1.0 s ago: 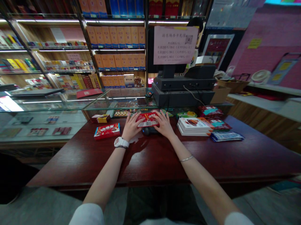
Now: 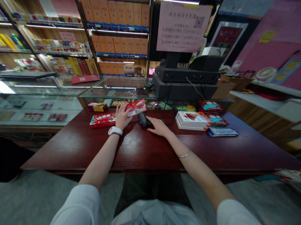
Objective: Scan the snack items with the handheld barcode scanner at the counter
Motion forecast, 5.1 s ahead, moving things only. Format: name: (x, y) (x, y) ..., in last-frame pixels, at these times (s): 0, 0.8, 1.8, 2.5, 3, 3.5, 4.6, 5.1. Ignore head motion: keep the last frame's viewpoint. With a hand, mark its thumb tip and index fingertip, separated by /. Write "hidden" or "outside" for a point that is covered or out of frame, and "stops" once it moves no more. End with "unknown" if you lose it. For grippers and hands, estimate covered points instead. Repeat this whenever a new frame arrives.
red snack packet: (135, 108) (135, 109) (133, 109) (133, 109) (136, 108) (143, 108) (150, 112) (156, 109)
black handheld barcode scanner: (146, 122) (152, 115) (152, 116) (149, 120) (148, 122) (164, 123) stops
left hand: (131, 116)/(133, 109) (131, 116)/(133, 110) (130, 116)/(132, 110) (130, 116)/(131, 109) (131, 116)/(133, 110) (135, 116)/(139, 110) (142, 119)/(146, 112) (156, 118)/(165, 111)
right hand: (148, 130)/(145, 116) (153, 122)/(152, 109) (152, 123)/(152, 109) (151, 126)/(147, 114) (150, 128)/(145, 116) (156, 119)/(155, 106) (156, 119)/(160, 104) (161, 117)/(163, 104)

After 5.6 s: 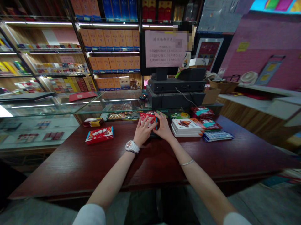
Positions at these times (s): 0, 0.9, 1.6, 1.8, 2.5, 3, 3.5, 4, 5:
red snack packet: (149, 121) (158, 123) (160, 124) (159, 123) (152, 119) (157, 121) (179, 134) (197, 145) (196, 144)
left hand: (150, 129)/(158, 123) (151, 128)/(152, 125) (147, 130)/(150, 128) (147, 130)/(150, 127) (142, 126)/(144, 123) (146, 128)/(150, 122) (169, 141)/(172, 134) (187, 152)/(190, 143) (189, 153)/(193, 151)
right hand: (155, 128)/(154, 115) (154, 129)/(150, 116) (154, 130)/(150, 127) (153, 129)/(149, 126) (159, 125)/(157, 115) (164, 127)/(162, 116) (186, 141)/(186, 129) (203, 153)/(201, 140) (208, 151)/(204, 148)

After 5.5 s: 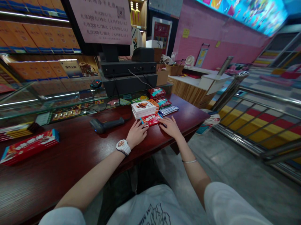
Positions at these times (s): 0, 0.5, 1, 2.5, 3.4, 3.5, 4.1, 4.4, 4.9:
red snack packet: (30, 145) (30, 145) (30, 145) (30, 145) (32, 142) (31, 140) (66, 117) (85, 110) (94, 109)
left hand: (146, 131)/(149, 128) (146, 131)/(149, 125) (131, 127)/(133, 118) (16, 164)/(8, 157) (14, 162)/(13, 153) (13, 160)/(10, 152) (55, 132)/(42, 128) (77, 123)/(59, 113) (85, 120)/(75, 106)
right hand: (160, 125)/(158, 121) (159, 126)/(157, 118) (145, 124)/(143, 115) (47, 154)/(45, 140) (54, 150)/(46, 136) (55, 149)/(46, 135) (83, 123)/(77, 116) (99, 114)/(95, 110) (108, 112)/(103, 107)

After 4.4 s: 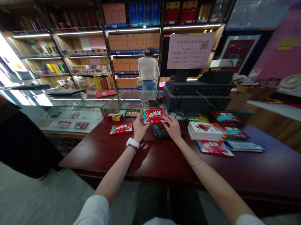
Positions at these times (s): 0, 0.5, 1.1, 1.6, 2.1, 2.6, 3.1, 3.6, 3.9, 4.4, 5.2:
red snack packet: (156, 116) (161, 117) (161, 118) (165, 119) (167, 120) (159, 122) (160, 121) (160, 122) (160, 121) (159, 123) (157, 123)
left hand: (149, 124)/(143, 114) (153, 123)/(151, 112) (155, 123)/(153, 113) (156, 126)/(156, 115) (155, 125)/(152, 110) (154, 124)/(153, 112) (155, 125)/(154, 113) (154, 127)/(158, 119) (155, 128)/(158, 119) (152, 126)/(155, 122) (150, 125)/(154, 121)
right hand: (164, 122)/(162, 118) (170, 123)/(168, 117) (165, 125)/(159, 117) (160, 126)/(152, 122) (163, 126)/(164, 121) (158, 131)/(163, 125) (165, 127)/(164, 118) (165, 127)/(165, 119) (166, 127)/(165, 119) (166, 126)/(162, 123) (160, 125)/(162, 117)

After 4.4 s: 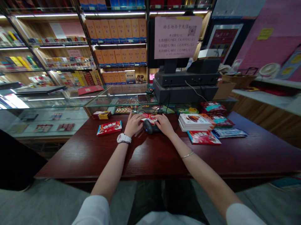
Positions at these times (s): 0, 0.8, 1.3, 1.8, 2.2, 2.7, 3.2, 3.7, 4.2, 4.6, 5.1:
red snack packet: (149, 118) (148, 118) (148, 118) (147, 116) (147, 112) (149, 117) (149, 119) (146, 116) (139, 115) (139, 115) (135, 117)
black handheld barcode scanner: (151, 128) (151, 128) (151, 128) (151, 128) (151, 128) (151, 128) (151, 128) (151, 128) (152, 129) (151, 128) (155, 123)
left hand: (142, 122)/(146, 118) (141, 121)/(144, 116) (143, 122)/(145, 119) (141, 122)/(145, 116) (139, 118)/(144, 112) (145, 123)/(145, 114) (144, 124)/(146, 116) (142, 122)/(142, 115) (138, 122)/(137, 115) (137, 122)/(136, 116) (133, 123)/(134, 117)
right hand: (156, 121)/(153, 118) (151, 120)/(152, 112) (149, 123)/(150, 116) (149, 121)/(149, 113) (151, 118)/(149, 110) (154, 125)/(153, 121) (154, 126)/(153, 122) (157, 126)/(155, 119) (154, 135)/(151, 125) (155, 133)/(151, 126) (158, 128)/(155, 120)

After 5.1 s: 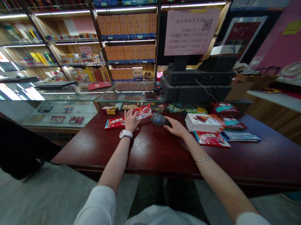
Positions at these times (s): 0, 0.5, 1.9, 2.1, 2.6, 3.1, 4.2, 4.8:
red snack packet: (141, 113) (140, 114) (142, 112) (142, 112) (155, 113) (160, 118) (172, 125) (190, 135)
left hand: (139, 119)/(140, 113) (139, 120)/(138, 114) (140, 118)/(139, 112) (140, 118)/(140, 112) (150, 120)/(150, 114) (154, 124)/(155, 117) (161, 130)/(162, 114) (179, 141)/(182, 125)
right hand: (164, 126)/(162, 117) (163, 126)/(160, 118) (159, 127)/(156, 117) (159, 128)/(156, 117) (164, 122)/(169, 108) (164, 128)/(167, 108) (169, 132)/(165, 116) (188, 141)/(182, 128)

